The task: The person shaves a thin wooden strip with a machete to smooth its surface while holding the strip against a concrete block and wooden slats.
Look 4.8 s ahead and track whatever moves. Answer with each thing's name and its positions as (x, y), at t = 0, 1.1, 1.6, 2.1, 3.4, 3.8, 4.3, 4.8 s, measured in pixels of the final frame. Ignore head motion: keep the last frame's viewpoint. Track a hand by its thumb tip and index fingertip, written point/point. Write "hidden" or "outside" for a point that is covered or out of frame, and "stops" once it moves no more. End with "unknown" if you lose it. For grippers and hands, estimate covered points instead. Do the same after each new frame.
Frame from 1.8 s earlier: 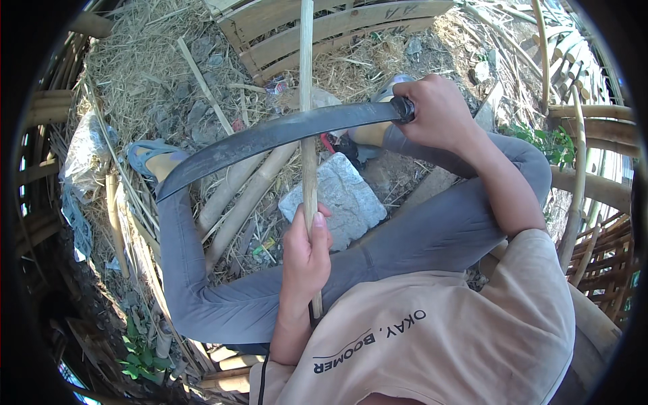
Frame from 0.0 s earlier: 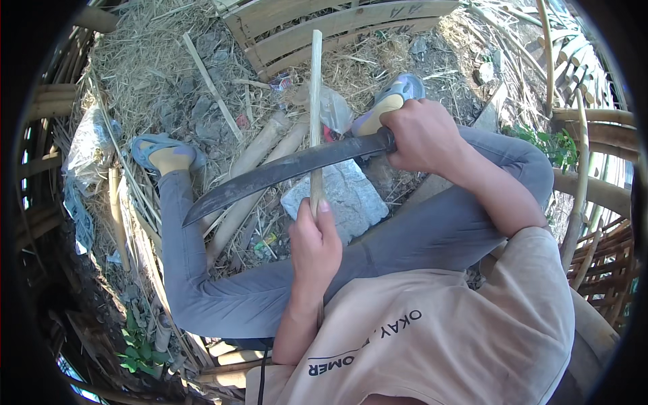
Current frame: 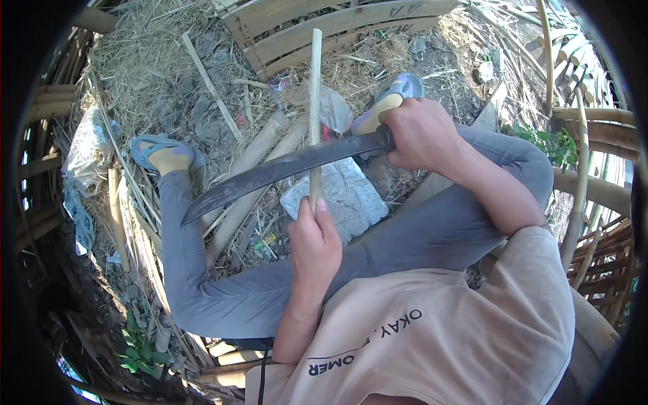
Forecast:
dark steel machete: (302, 162) (330, 76) (297, 117) (301, 161) (289, 154) (295, 167) (325, 74) (296, 168)
right hand: (396, 150)/(398, 133) (420, 84)/(419, 71) (395, 111)/(393, 100) (384, 134)/(384, 121) (378, 141)/(376, 130) (378, 147)/(381, 135) (411, 91)/(408, 79) (384, 143)/(380, 131)

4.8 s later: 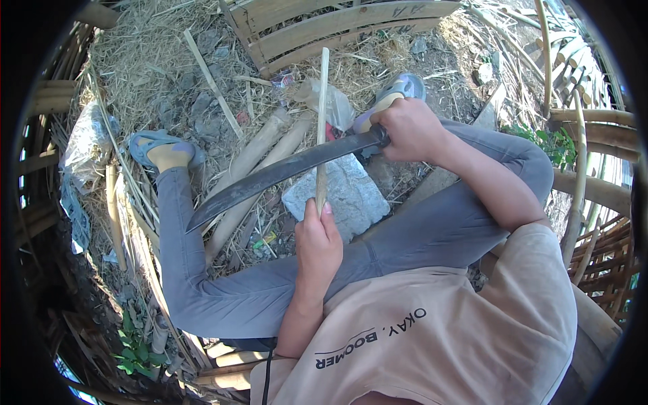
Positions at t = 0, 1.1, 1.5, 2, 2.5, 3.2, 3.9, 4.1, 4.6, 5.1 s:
dark steel machete: (300, 164) (305, 108) (300, 172) (324, 114) (306, 91) (310, 126) (309, 138) (302, 135) (300, 126) (287, 125)
thin pale wooden strip: (321, 184) (323, 181) (313, 185) (326, 186) (320, 179) (314, 186) (317, 183) (316, 177) (317, 171) (307, 175)
left hand: (328, 205)/(327, 211) (330, 202)/(328, 216) (322, 201)/(322, 212) (331, 208)/(329, 219) (329, 203)/(328, 215) (321, 205)/(321, 216) (315, 200)/(330, 198) (309, 197)/(326, 195) (330, 172)/(325, 187) (313, 179)/(317, 193)
right hand: (389, 139)/(385, 128) (408, 108)/(401, 94) (384, 153)/(382, 139) (405, 106)/(403, 94) (402, 108)/(398, 98) (390, 120)/(387, 108) (404, 114)/(402, 100) (398, 120)/(402, 105) (380, 126)/(393, 113) (374, 129)/(383, 117)

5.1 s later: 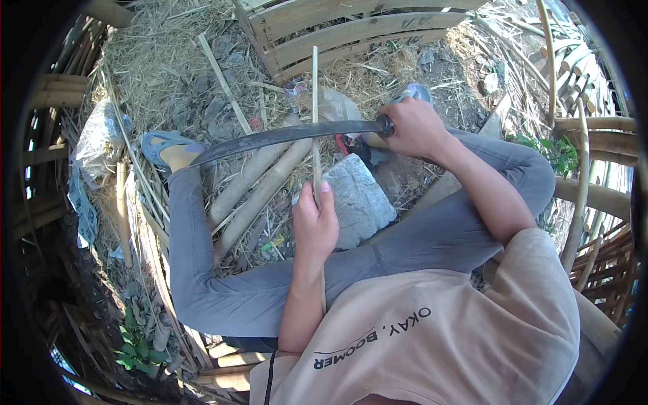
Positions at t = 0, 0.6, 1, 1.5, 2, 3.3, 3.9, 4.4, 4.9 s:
dark steel machete: (299, 132) (302, 138) (328, 65) (349, 45) (306, 158) (308, 169) (321, 120) (335, 70) (307, 169)
thin pale wooden strip: (317, 179) (324, 173) (337, 175) (341, 178) (327, 182) (323, 184) (332, 181) (331, 180) (321, 184)
left hand: (323, 183)/(327, 197) (336, 196)/(336, 208) (347, 202)/(344, 210) (347, 198)/(348, 210) (330, 193)/(338, 210) (328, 191)/(334, 206) (339, 200)/(341, 212) (336, 195)/(342, 211) (328, 191)/(334, 205)
right hand: (381, 137)/(391, 125) (382, 135)/(395, 121) (420, 95)/(418, 80) (437, 89)/(434, 73) (395, 146)/(394, 131) (398, 154)/(391, 139) (409, 117)/(404, 106) (424, 97)/(420, 83) (394, 151)/(390, 138)

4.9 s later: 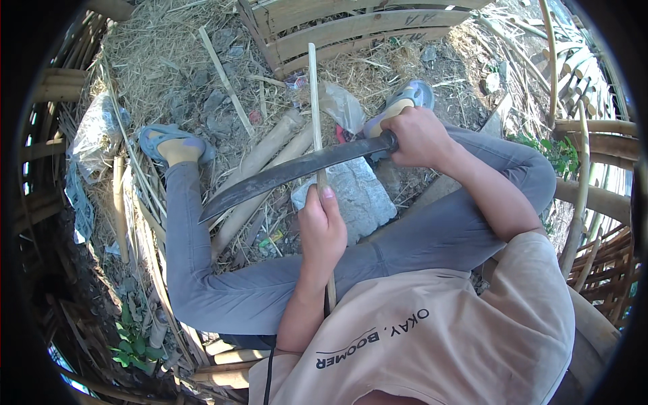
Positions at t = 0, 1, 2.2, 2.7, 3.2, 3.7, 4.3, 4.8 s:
dark steel machete: (308, 164) (343, 56) (318, 104) (305, 103) (300, 179) (318, 81) (303, 156) (305, 192)
thin pale wooden strip: (322, 179) (345, 175) (339, 178) (310, 178) (321, 169) (342, 175) (329, 174) (332, 169)
left hand: (329, 186)/(335, 200) (350, 195)/(350, 209) (344, 195)/(343, 209) (322, 187)/(324, 200) (333, 191)/(330, 194) (349, 200)/(346, 213) (340, 191)/(341, 201) (342, 197)/(337, 186)
right hand: (396, 147)/(392, 134) (430, 84)/(425, 69) (408, 110)/(407, 98) (409, 114)/(404, 97) (390, 154)/(386, 137) (416, 98)/(414, 84) (394, 145)/(395, 133) (390, 162)/(389, 146)

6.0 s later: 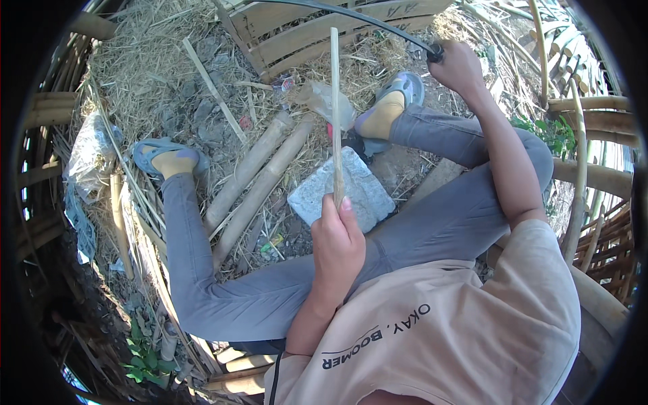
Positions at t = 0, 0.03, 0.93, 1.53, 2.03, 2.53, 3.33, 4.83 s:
dark steel machete: (354, 14) (361, 16) (298, 168) (327, 38) (293, 188) (293, 189) (312, 94) (310, 97)
thin pale wooden strip: (337, 170) (334, 173) (331, 171) (348, 169) (324, 180) (329, 182) (333, 178) (336, 178)
left hand: (349, 202)/(347, 212) (345, 200)/(344, 210) (345, 198)/(343, 207) (360, 200)/(356, 212) (345, 191)/(342, 200) (355, 197)/(342, 202) (355, 200)/(346, 207) (343, 198)/(345, 213)
right hand: (430, 59)/(430, 53) (431, 60)/(431, 56) (390, 138)/(391, 123) (418, 72)/(416, 62) (379, 157)/(374, 146) (373, 155)/(371, 141) (398, 94)/(393, 83) (400, 96)/(393, 81)

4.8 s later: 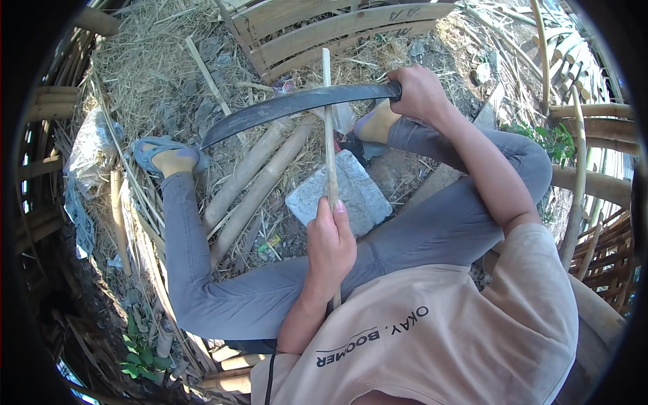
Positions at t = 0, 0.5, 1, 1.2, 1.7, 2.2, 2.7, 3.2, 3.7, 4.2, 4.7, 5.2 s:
dark steel machete: (309, 99) (299, 123) (303, 93) (319, 65) (294, 123) (306, 103) (320, 85) (305, 109) (311, 100) (310, 128) (325, 54) (336, 68)
thin pale wooden strip: (332, 180) (321, 184) (334, 182) (340, 181) (328, 183) (342, 180) (343, 181) (331, 186) (330, 182) (334, 181) (343, 176) (350, 182)
left hand: (339, 201)/(341, 215) (335, 195)/(333, 208) (354, 208)/(344, 215) (360, 208)/(349, 214) (354, 203)/(342, 209) (363, 214)/(352, 215) (364, 216)/(352, 216) (355, 204)/(344, 212) (339, 199)/(343, 215) (337, 202)/(343, 219) (345, 204)/(348, 218) (354, 212)/(352, 220)
right hand: (399, 99)/(392, 85) (394, 117)/(392, 106) (398, 104)/(393, 90) (408, 89)/(403, 77) (385, 123)/(384, 111) (401, 105)/(393, 87) (410, 88)/(404, 73) (400, 110)/(396, 96) (408, 104)/(400, 87) (406, 103)/(400, 89) (422, 84)/(418, 69) (442, 80)/(436, 70)

